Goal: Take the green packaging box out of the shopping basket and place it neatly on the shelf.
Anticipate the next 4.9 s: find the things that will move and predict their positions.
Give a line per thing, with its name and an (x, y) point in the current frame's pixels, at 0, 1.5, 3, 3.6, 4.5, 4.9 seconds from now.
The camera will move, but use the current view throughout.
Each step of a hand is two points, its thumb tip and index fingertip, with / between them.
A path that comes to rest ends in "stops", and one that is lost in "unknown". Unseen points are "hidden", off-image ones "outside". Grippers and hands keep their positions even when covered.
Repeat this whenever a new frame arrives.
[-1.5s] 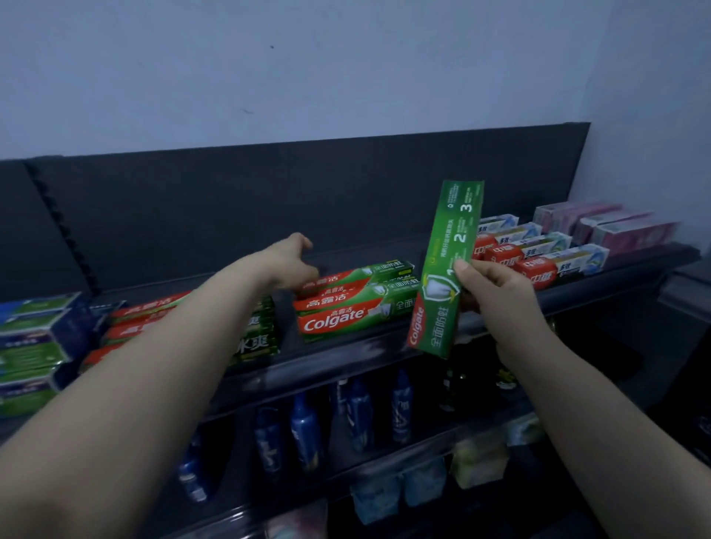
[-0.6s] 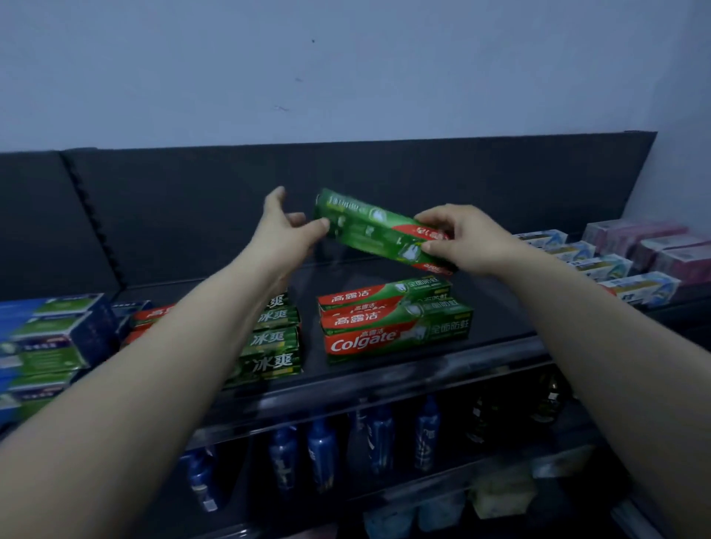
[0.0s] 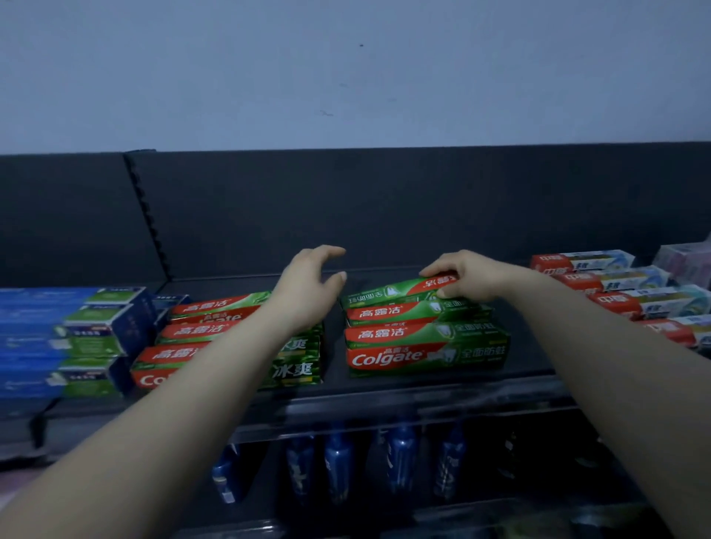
green Colgate anti-cavity toothpaste box: (402, 292) (425, 294) (400, 251) (405, 241) (407, 304) (407, 304)
left hand: (342, 267)/(343, 243) (431, 297)/(421, 298) (345, 224)/(351, 230) (350, 262)/(351, 231) (423, 277)/(428, 233) outside/(614, 508)
right hand: (437, 292)/(419, 275) (503, 288)/(497, 260) (432, 258)/(426, 242) (448, 258)/(439, 223) (481, 308)/(487, 262) outside

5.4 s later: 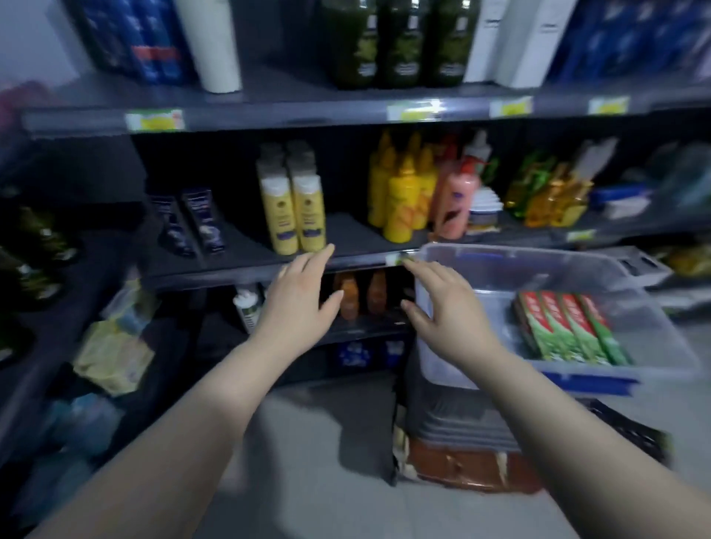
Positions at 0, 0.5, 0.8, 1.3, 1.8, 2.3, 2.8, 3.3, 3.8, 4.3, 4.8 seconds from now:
green Colgate icy mint toothpaste box: (538, 327) (538, 327) (540, 333) (513, 326) (489, 266) (459, 226) (344, 241) outside hidden hidden hidden
green Colgate icy mint toothpaste box: (560, 327) (560, 327) (560, 327) (552, 319) (549, 326) (533, 289) (452, 240) (169, 295) outside hidden hidden
left hand: (342, 286)/(331, 238) (522, 320)/(528, 281) (526, 327)/(552, 317) (502, 319)/(512, 308) (484, 262)/(485, 266) (450, 225)/(454, 227) (337, 248)/(340, 247) outside unknown
right hand: (404, 303)/(407, 264) (594, 337)/(604, 300) (593, 331)/(605, 305) (577, 344)/(581, 343) (551, 337)/(567, 333) (544, 292)/(545, 294) (474, 244)/(460, 239) (207, 302)/(180, 276) outside unknown

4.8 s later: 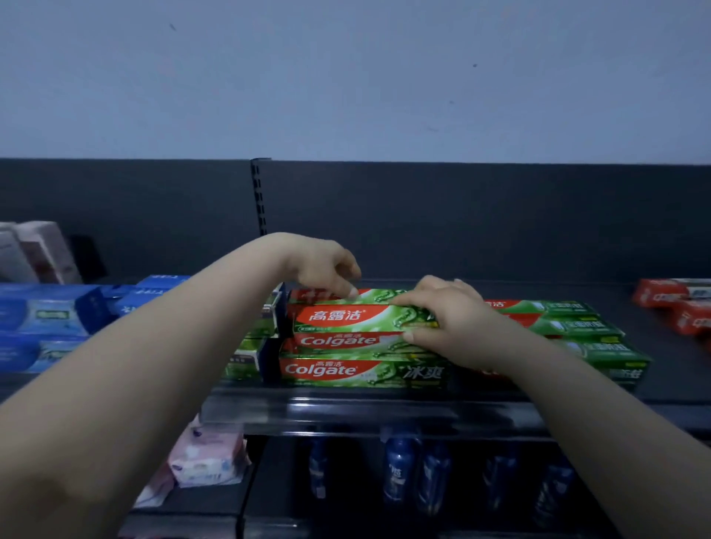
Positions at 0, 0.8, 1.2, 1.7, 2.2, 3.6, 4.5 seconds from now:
left hand: (359, 295)/(358, 280) (455, 452)/(472, 378) unknown
right hand: (399, 322)/(385, 290) (534, 498)/(578, 417) unknown

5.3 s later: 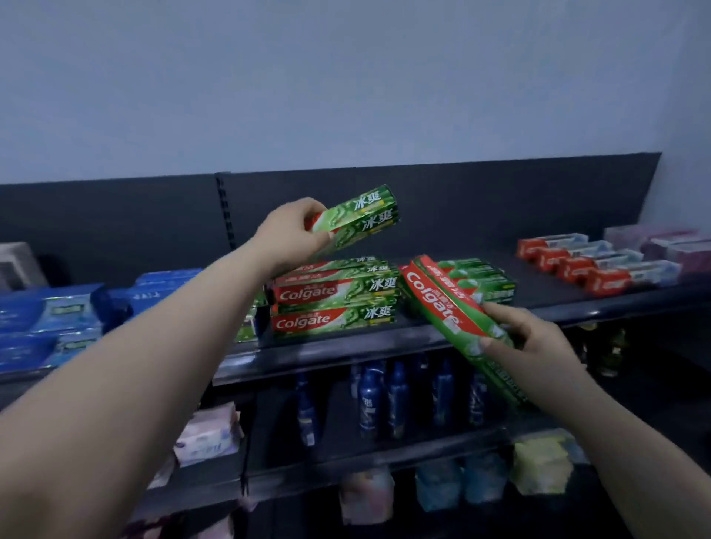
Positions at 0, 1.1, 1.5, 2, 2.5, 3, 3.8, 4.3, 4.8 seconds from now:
green Colgate icy mint toothpaste box: (342, 224) (322, 257) stops
green Colgate anti-cavity toothpaste box: (464, 326) (453, 240) (463, 261) (474, 257) (464, 247) (449, 241) (455, 254) stops
left hand: (331, 232)/(330, 217) (352, 231)/(348, 230) (449, 243)/(443, 235) (449, 258)/(443, 245) (441, 248)/(433, 233) (438, 248)/(427, 222) (454, 271)/(423, 251) (445, 267)/(407, 263) (440, 251)/(411, 257)
right hand: (475, 339)/(477, 301) (464, 246)/(456, 224) (483, 260)/(464, 248) (496, 252)/(483, 229) (491, 246)/(482, 230) (469, 237)/(462, 225) (491, 256)/(492, 238) (491, 267)/(491, 255) (507, 249)/(501, 249)

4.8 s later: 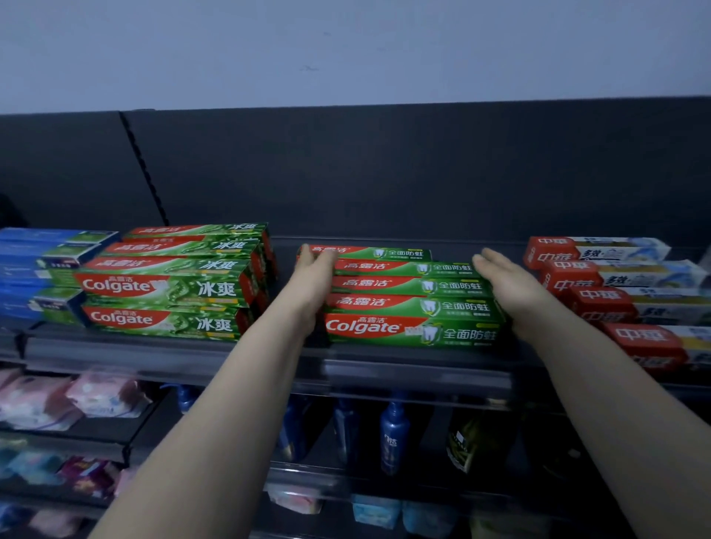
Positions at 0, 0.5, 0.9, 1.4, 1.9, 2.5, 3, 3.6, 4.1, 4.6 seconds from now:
green Colgate anti-cavity toothpaste box: (402, 268) (402, 269) (426, 270) (434, 269) (428, 269) (398, 267) stops
green Colgate icy mint toothpaste box: (183, 244) (183, 244) (183, 244) (183, 244) (183, 244) (183, 244) (183, 244) (182, 245) (195, 245) (208, 242)
green Colgate icy mint toothpaste box: (167, 280) (167, 280) (167, 280) (167, 280) (167, 280) (167, 280) (169, 282) (181, 280) (194, 279) (209, 276)
green Colgate icy mint toothpaste box: (196, 231) (196, 231) (196, 231) (196, 231) (196, 231) (196, 231) (196, 231) (196, 231) (195, 229) (213, 227)
green Colgate anti-cavity toothpaste box: (369, 253) (395, 252) (422, 255) (431, 255) (424, 254) (407, 254) stops
row of green Colgate anti-cavity toothpaste boxes: (411, 313) (409, 315) (435, 316) (441, 315) (436, 315) (386, 307) stops
stack of green Colgate icy mint toothpaste boxes: (167, 320) (167, 320) (167, 320) (167, 320) (167, 320) (167, 320) (166, 323) (176, 320) (184, 320) (199, 318)
left hand: (340, 245)/(320, 246) (340, 253)/(332, 251) (359, 242)/(373, 265) (369, 246)/(389, 273) (365, 246)/(383, 272) (87, 260)/(58, 227) (74, 278)/(93, 273) (78, 280)/(113, 262) (82, 261)/(125, 278) (110, 254)/(141, 263)
right hand: (469, 255)/(478, 249) (460, 248)/(467, 240) (486, 246)/(482, 247) (498, 251)/(478, 272) (495, 251)/(482, 264) (204, 292)/(257, 227) (230, 244)/(267, 243) (235, 242)/(267, 237) (260, 233)/(235, 249) (264, 227)/(271, 232)

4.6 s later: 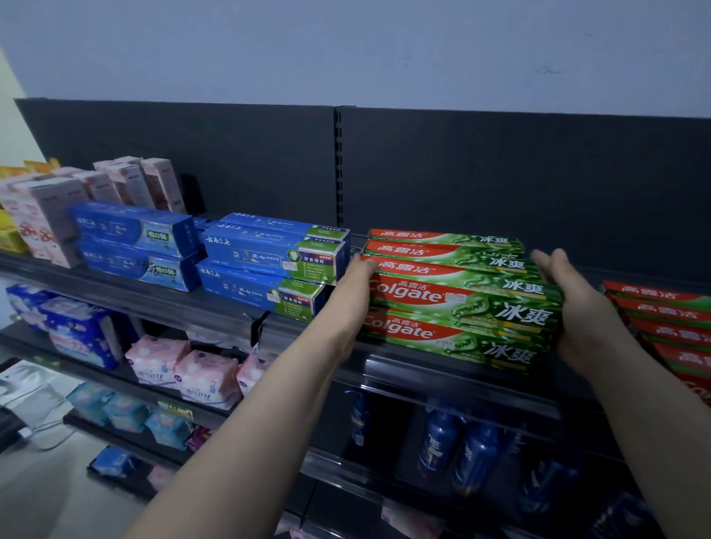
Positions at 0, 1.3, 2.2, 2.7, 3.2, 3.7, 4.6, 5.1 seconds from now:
green Colgate icy mint toothpaste box: (449, 255) (483, 264) (486, 265) (487, 264) (503, 266) (507, 266) (449, 255) (449, 255)
green Colgate icy mint toothpaste box: (459, 293) (481, 299) (486, 301) (485, 299) (507, 303) (512, 302) (444, 288) (444, 288)
green Colgate icy mint toothpaste box: (444, 238) (482, 249) (485, 250) (484, 250) (500, 252) (504, 252) (453, 243) (453, 243)
stack of green Colgate icy mint toothpaste boxes: (450, 338) (475, 342) (478, 341) (476, 340) (493, 346) (499, 345) (441, 331) (441, 331)
stack of blue and green toothpaste boxes: (273, 263) (273, 263) (273, 263) (273, 263) (273, 263) (273, 263) (273, 263) (292, 267)
left hand: (373, 258)/(392, 269) (405, 245)/(430, 272) (433, 326)/(396, 233) (443, 323)/(410, 241) (453, 326)/(432, 248) (452, 331)/(439, 253) (224, 279)/(187, 228) (240, 276)/(223, 235)
right hand: (551, 250)/(523, 253) (607, 249)/(553, 256) (527, 350)/(572, 258) (526, 331)/(571, 260) (546, 332)/(557, 290) (554, 346)/(565, 283) (283, 297)/(351, 228) (302, 300)/(355, 237)

